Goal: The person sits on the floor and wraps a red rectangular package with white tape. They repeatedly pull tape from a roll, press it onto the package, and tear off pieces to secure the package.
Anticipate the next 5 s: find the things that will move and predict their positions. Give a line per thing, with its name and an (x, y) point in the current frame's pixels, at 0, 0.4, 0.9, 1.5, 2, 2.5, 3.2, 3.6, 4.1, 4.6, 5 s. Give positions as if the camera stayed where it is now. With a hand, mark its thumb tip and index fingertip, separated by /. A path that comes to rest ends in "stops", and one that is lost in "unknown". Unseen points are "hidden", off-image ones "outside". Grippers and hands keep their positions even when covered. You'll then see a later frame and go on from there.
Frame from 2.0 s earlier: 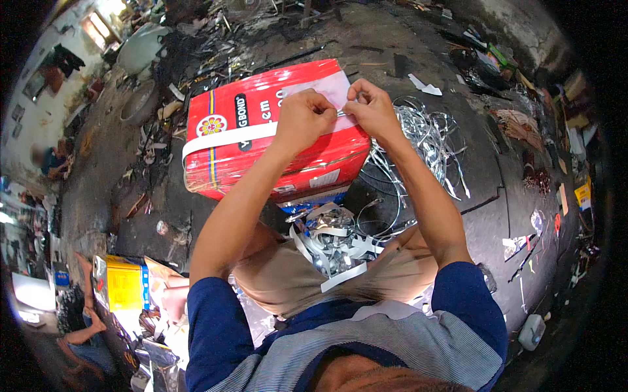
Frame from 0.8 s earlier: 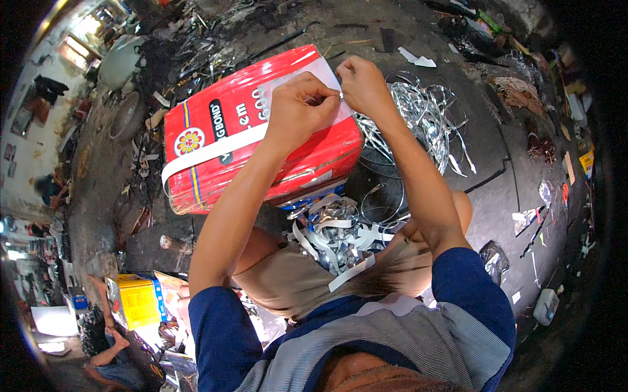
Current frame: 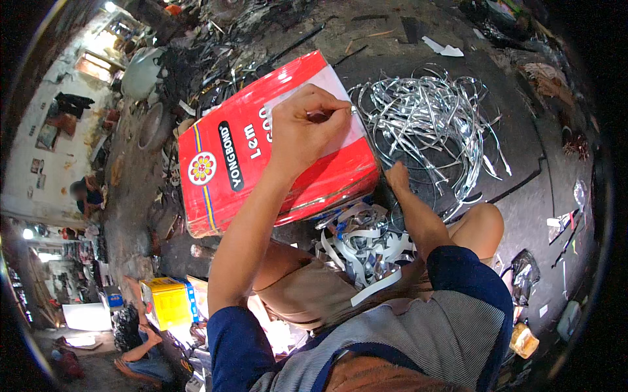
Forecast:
white and silver strip: (374, 142) (375, 142) (413, 177) hidden hidden hidden hidden hidden hidden hidden hidden
white and silver strip: hidden hidden hidden hidden (359, 300) (244, 170) (243, 163) (242, 160) (244, 160) stops
left hand: (343, 113)/(345, 109) (336, 123)/(348, 107) (354, 133)/(355, 99) (389, 244)/(405, 215) (361, 308)/(374, 263) (177, 204)/(178, 205) (332, 124)/(328, 117) (335, 129)/(331, 119) (334, 120)/(328, 113) (342, 112)/(341, 107) (347, 109)/(347, 105)
right hand: (387, 169)/(396, 168) (396, 169)/(403, 166) (430, 171)/(434, 172) (359, 261)/(359, 255) (372, 312)/(373, 299) (327, 141)/(331, 132) (341, 122)/(343, 109) (348, 125)/(349, 113) (348, 110)/(358, 99) (348, 96)/(360, 112) (367, 76)/(368, 104)

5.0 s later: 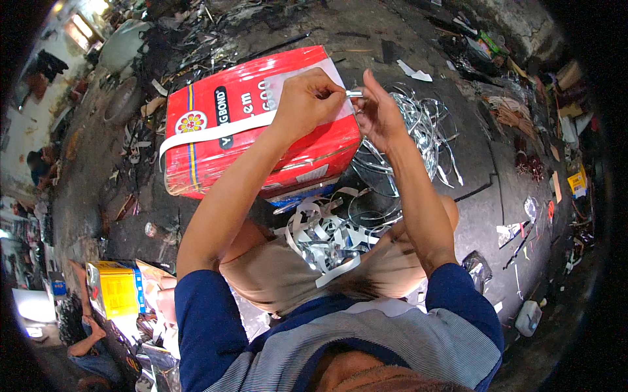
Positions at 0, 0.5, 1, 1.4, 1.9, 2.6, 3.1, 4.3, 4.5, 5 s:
white and silver strip: (237, 126) (233, 135) (237, 135) (346, 141) (344, 138) (384, 161) hidden hidden hidden hidden
white and silver strip: hidden hidden hidden hidden hidden hidden hidden (442, 203) (325, 214) (220, 133)
left hand: (340, 95)/(340, 92) (338, 97)/(340, 93) (338, 94)/(339, 91) (334, 97)/(338, 91) (330, 109)/(344, 93) (339, 101)/(353, 87) (324, 109)/(338, 90) (350, 256)/(348, 209) (314, 237)/(321, 210) (171, 124)/(162, 110)
right hand: (360, 73)/(355, 96) (341, 92)/(338, 97) (345, 134)/(345, 140) (354, 170)/(357, 172) (356, 173)/(362, 171) (390, 154)/(389, 152) (315, 241)/(313, 237) (481, 207)/(476, 176) (354, 200)/(335, 182) (311, 100)/(312, 89)

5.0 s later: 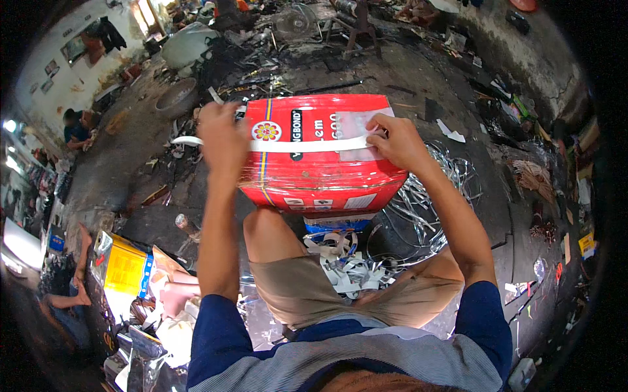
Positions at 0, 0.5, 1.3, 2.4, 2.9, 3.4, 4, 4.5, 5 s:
white and silver strip: (289, 147) (297, 146) (293, 146) (303, 148) (300, 153) (389, 171) (386, 180) (395, 185) (412, 219)
left hand: (246, 126)/(241, 111) (376, 147)/(374, 140) (379, 148)/(376, 146) (396, 141)/(393, 140) (393, 142)/(392, 140) (392, 140)/(391, 139) (386, 146)/(395, 140) (387, 147)/(402, 139) (391, 154)/(401, 135)
right hand: (369, 138)/(371, 129) (388, 148)/(390, 139) (391, 145)/(392, 141) (408, 134)/(405, 147) (393, 139)/(391, 143) (378, 205)/(379, 206) (379, 213)/(383, 216) (399, 219)/(403, 220) (420, 218)/(420, 217)

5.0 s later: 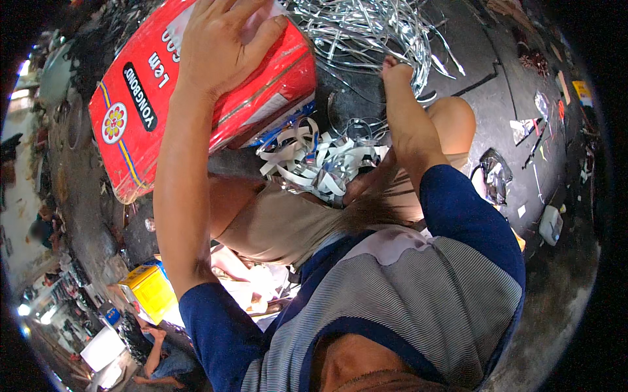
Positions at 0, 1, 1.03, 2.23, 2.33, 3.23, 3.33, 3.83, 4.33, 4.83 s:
white and silver strip: hidden (280, 149) (266, 146) (156, 102) (154, 103) (160, 101) (158, 102) (164, 102) (166, 100) (177, 104)
left hand: (276, 20)/outside (225, 194)/(220, 185) (198, 196)/(195, 191) (255, 26)/(251, 18) (255, 27)/(251, 20) (249, 19)/(244, 16) (248, 19)/(245, 15) (276, 1)/(272, 1) (271, 3)/(269, 2) (264, 6)/(265, 2)
right hand: (388, 64)/(387, 63) (348, 138)/(342, 111) (342, 121)/(337, 97) (270, 16)/(273, 8) (274, 15)/(272, 7) (267, 6)/outside outside outside outside (308, 41)/(308, 47)

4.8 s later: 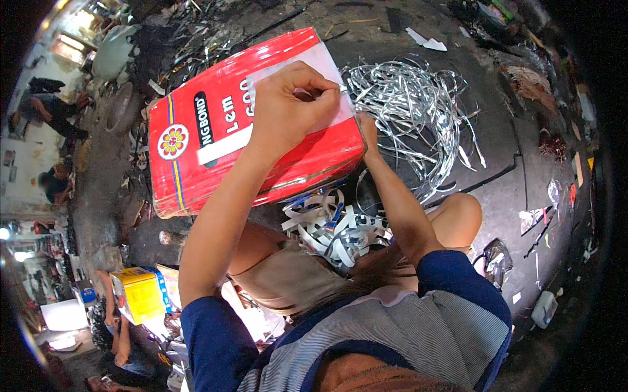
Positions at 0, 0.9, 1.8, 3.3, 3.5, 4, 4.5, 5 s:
white and silver strip: (228, 146) (356, 128) (393, 160) hidden hidden hidden hidden hidden
white and silver strip: hidden hidden hidden (284, 170) (230, 141) (219, 139) stops
left hand: (332, 94)/(333, 91) (330, 105)/(342, 89) (337, 97)/(340, 52) (207, 199)/(211, 182) (140, 181)/(140, 175) (327, 98)/(320, 82) (325, 102)/(324, 95) (326, 105)/(321, 99)
right hand: (352, 118)/(351, 122) (377, 154)/(381, 154) (401, 158)/(405, 159) (373, 157)/(377, 148) (339, 116)/(341, 112) (337, 89)/(335, 77) (343, 101)/(342, 92) (343, 102)/(342, 90)

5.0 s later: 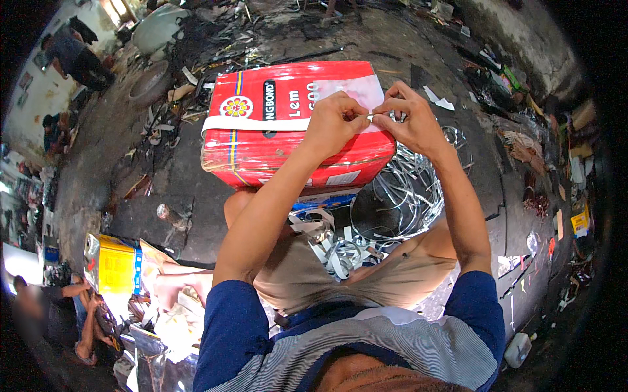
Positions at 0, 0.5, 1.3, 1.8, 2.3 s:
left hand: (365, 120)/(362, 115) (362, 114)/(359, 112) (384, 113)/(381, 111) (378, 113)/(376, 111) (375, 111)/(373, 109)
right hand: (380, 119)/(380, 111) (377, 111)/(382, 106) (394, 106)/(395, 119) (385, 97)/(379, 100) (363, 165)/(363, 168)

